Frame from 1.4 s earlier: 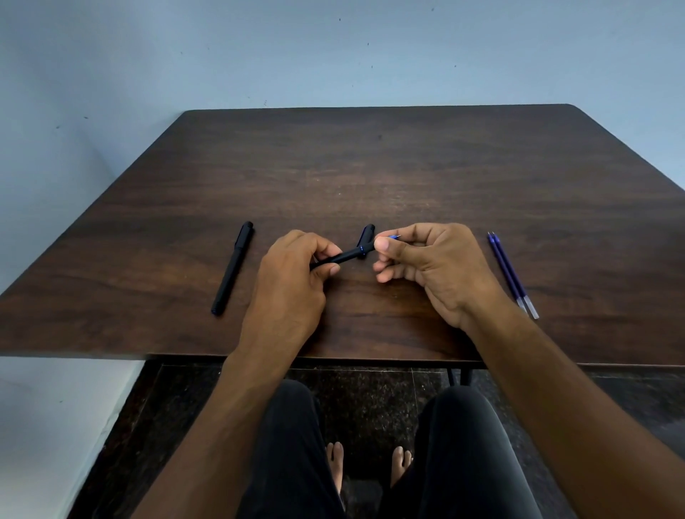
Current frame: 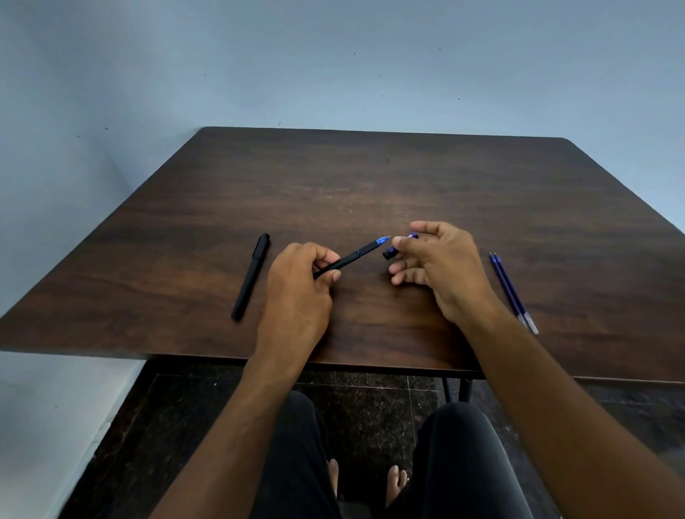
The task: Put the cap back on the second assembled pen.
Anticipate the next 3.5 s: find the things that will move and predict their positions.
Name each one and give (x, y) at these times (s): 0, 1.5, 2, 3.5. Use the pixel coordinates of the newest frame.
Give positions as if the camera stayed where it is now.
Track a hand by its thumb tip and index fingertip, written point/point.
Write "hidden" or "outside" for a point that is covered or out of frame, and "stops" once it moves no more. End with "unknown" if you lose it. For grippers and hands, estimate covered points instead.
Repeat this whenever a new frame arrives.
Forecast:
black pen with blue tip: (349, 258) (356, 256) (356, 260) (270, 283)
black pen cap with blue clip: (399, 247) (386, 239) (383, 244) (274, 252)
left hand: (333, 270)/(336, 256) (339, 265)/(342, 254) (337, 267)/(336, 250) (250, 255)/(247, 256)
right hand: (394, 242)/(409, 230) (391, 235)/(389, 235) (386, 240)/(382, 244) (268, 269)/(279, 277)

